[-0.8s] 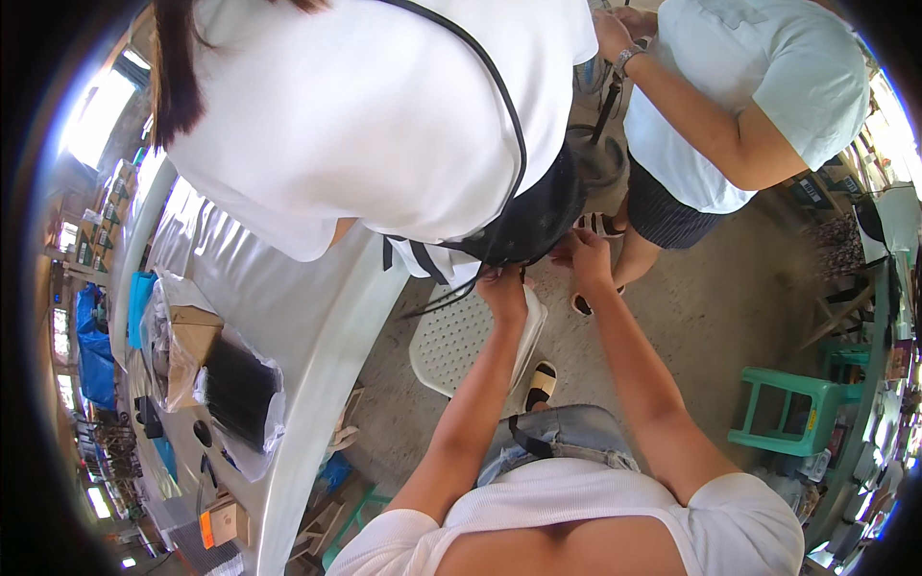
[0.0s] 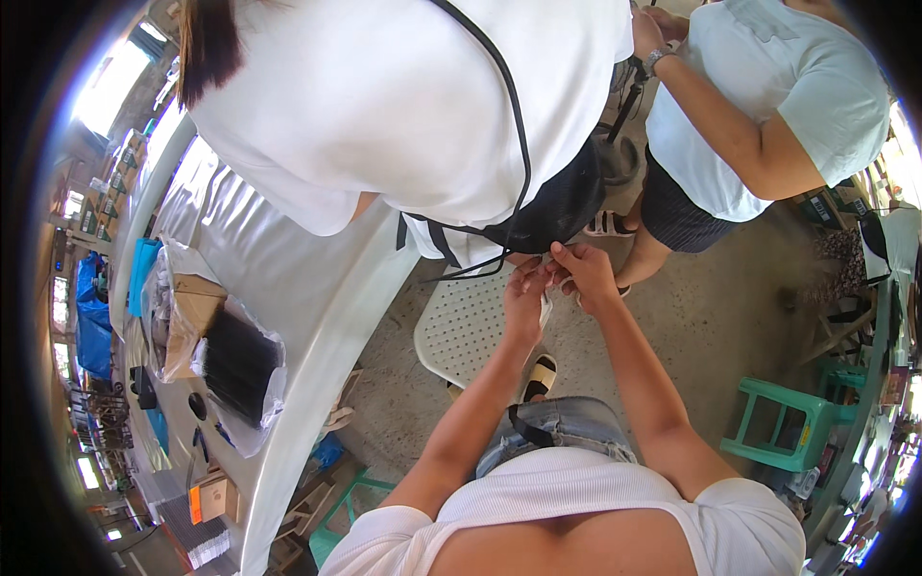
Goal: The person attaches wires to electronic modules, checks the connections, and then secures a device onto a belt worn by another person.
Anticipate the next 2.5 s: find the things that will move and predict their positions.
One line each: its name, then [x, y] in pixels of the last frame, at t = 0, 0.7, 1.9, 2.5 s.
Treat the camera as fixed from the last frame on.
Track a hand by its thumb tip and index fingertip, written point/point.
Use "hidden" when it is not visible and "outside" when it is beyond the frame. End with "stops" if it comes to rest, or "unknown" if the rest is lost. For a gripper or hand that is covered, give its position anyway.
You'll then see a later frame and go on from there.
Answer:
black cable: [516, 209] [508, 216] [492, 209] [492, 209]
left hand: [541, 266]/[542, 260] [485, 253]/[480, 256] [498, 359]/[485, 319] [557, 245]/[547, 193]
right hand: [553, 243]/[554, 259] [562, 230]/[561, 239] [548, 522]/[548, 525] [618, 428]/[615, 427]

